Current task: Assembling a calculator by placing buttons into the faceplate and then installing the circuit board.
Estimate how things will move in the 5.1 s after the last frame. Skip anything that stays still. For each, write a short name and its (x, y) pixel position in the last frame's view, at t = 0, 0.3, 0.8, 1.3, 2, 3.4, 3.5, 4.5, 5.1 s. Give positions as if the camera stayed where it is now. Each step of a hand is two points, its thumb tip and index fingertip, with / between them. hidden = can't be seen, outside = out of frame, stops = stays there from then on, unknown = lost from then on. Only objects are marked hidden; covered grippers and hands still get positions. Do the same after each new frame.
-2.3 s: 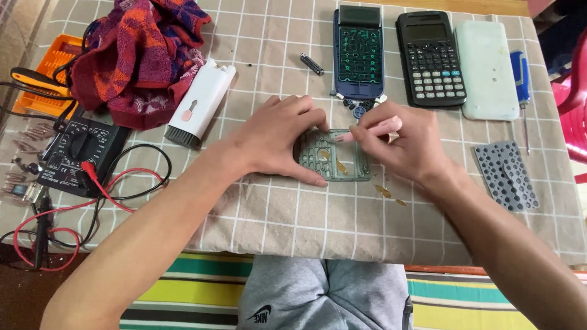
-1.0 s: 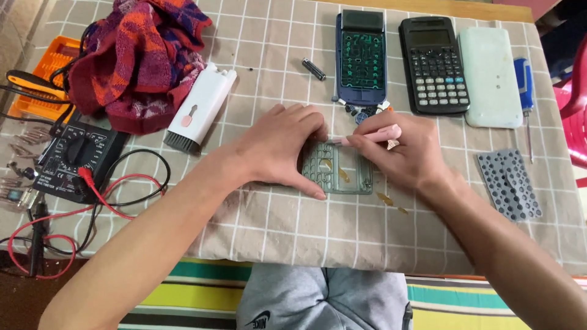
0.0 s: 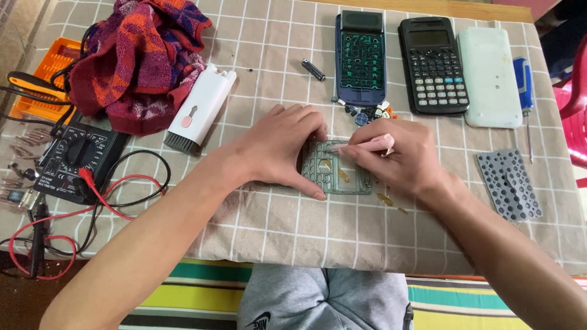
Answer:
pink pen-shaped cleaning tool: (363, 145) (365, 141) (368, 139) (365, 148) (366, 143) (367, 142) (368, 143) (334, 139) (337, 136)
right hand: (346, 146)/(349, 145) (347, 142)/(349, 139) (351, 134)/(353, 137) (347, 147)/(349, 148) (349, 141)/(350, 142) (347, 141)/(351, 142) (345, 143)/(348, 144) (325, 131)/(336, 143) (327, 126)/(334, 139)

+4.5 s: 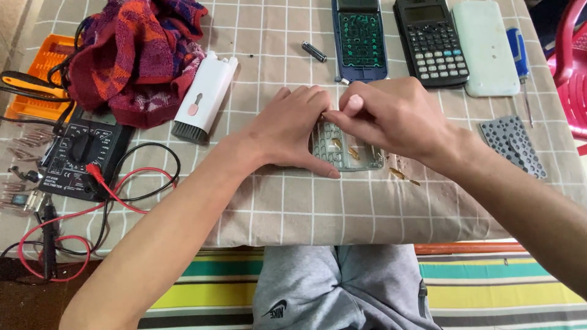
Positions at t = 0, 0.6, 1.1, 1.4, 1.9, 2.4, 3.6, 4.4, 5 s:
pink pen-shaped cleaning tool: (349, 111) (351, 108) (322, 105) (321, 94) (327, 88) (327, 87) (365, 85) (361, 105) (363, 110)
left hand: (341, 179)/(324, 121) (338, 179)/(326, 120) (344, 181)/(328, 118) (337, 179)/(343, 102) (338, 177)/(341, 102) (337, 177)/(340, 104) (336, 178)/(325, 119) stops
right hand: (339, 103)/(350, 115) (339, 99)/(348, 111) (313, 102)/(340, 110) (311, 96)/(339, 105) (321, 89)/(346, 105) (316, 89)/(332, 99) (356, 66)/(367, 103) (343, 97)/(350, 105) (345, 99)/(350, 113)

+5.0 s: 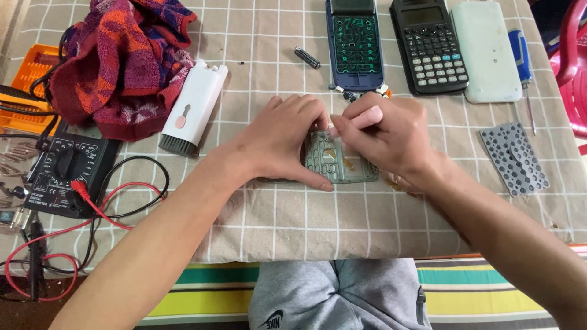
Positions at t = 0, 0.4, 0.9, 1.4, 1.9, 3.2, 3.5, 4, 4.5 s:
pink pen-shaped cleaning tool: (357, 123) (355, 141) (349, 97) (349, 100) (367, 125) (366, 120) (367, 122) (364, 102) (363, 127)
left hand: (332, 196)/(322, 132) (332, 194)/(323, 131) (329, 192)/(320, 132) (329, 196)/(322, 132) (315, 200)/(310, 132) (313, 199)/(306, 139) (313, 199)/(306, 137) (317, 196)/(309, 141) (318, 194)/(309, 140)
right hand: (338, 112)/(344, 126) (342, 127)/(347, 140) (329, 87)/(345, 114) (327, 91)/(342, 114) (367, 125)/(367, 124) (364, 112)/(376, 115) (363, 116)/(375, 117) (365, 93)/(365, 96) (348, 152)/(351, 129)

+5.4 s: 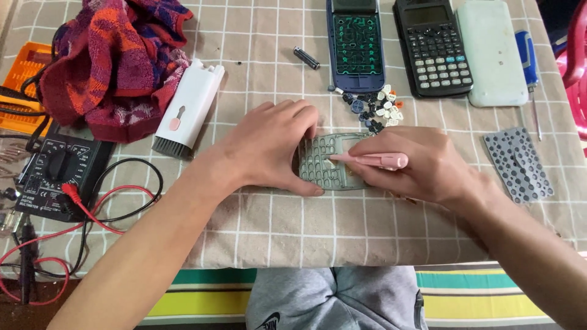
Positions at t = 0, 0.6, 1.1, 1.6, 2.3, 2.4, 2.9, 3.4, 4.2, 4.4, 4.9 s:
pink pen-shaped cleaning tool: (369, 159) (367, 163) (369, 155) (369, 157) (371, 152) (370, 154) (377, 143) (374, 152) (359, 183) (358, 177) (371, 155)
right hand: (347, 171)/(350, 155) (347, 176)/(351, 163) (350, 164)/(352, 154) (348, 166)/(351, 159) (349, 152)/(351, 148) (349, 157)/(349, 154) (363, 139)/(360, 142) (356, 149)/(352, 150) (343, 179)/(343, 177) (343, 176)/(342, 173) (348, 158)/(350, 155)

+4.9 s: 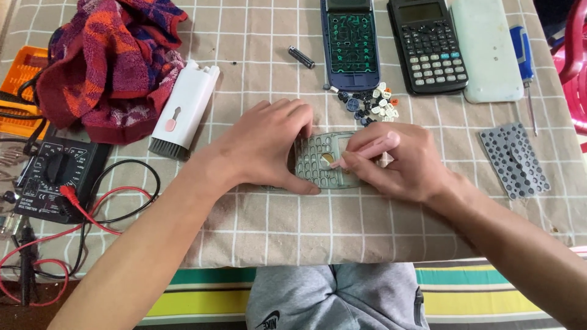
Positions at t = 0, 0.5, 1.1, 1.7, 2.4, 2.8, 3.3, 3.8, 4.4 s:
pink pen-shaped cleaning tool: (366, 151) (359, 153) (360, 150) (361, 147) (363, 151) (362, 150) (368, 144) (372, 149) (357, 167)
right hand: (343, 154)/(345, 152) (340, 152)/(339, 150) (339, 152)/(339, 149) (340, 148)/(340, 145) (338, 158)/(338, 155) (340, 154)/(339, 151) (352, 147)/(349, 151) (350, 147)/(350, 148) (339, 160)/(339, 163)

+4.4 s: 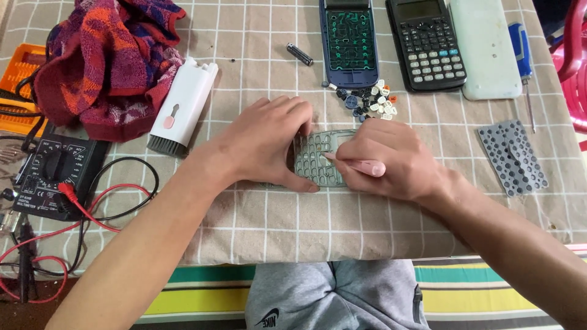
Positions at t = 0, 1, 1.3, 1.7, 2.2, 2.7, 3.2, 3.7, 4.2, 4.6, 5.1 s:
pink pen-shaped cleaning tool: (356, 163) (363, 148) (367, 143) (368, 150) (356, 163) (357, 157) (357, 157) (358, 152) (360, 140) (366, 138) (367, 136)
right hand: (337, 156)/(337, 160) (342, 147)/(343, 148) (350, 141)/(346, 144) (348, 145)/(349, 149) (336, 156)/(338, 160) (336, 152)/(335, 155) (332, 157)/(337, 157) (334, 152)/(337, 149) (341, 141)/(341, 142) (349, 135)/(348, 138) (343, 138)/(356, 145)

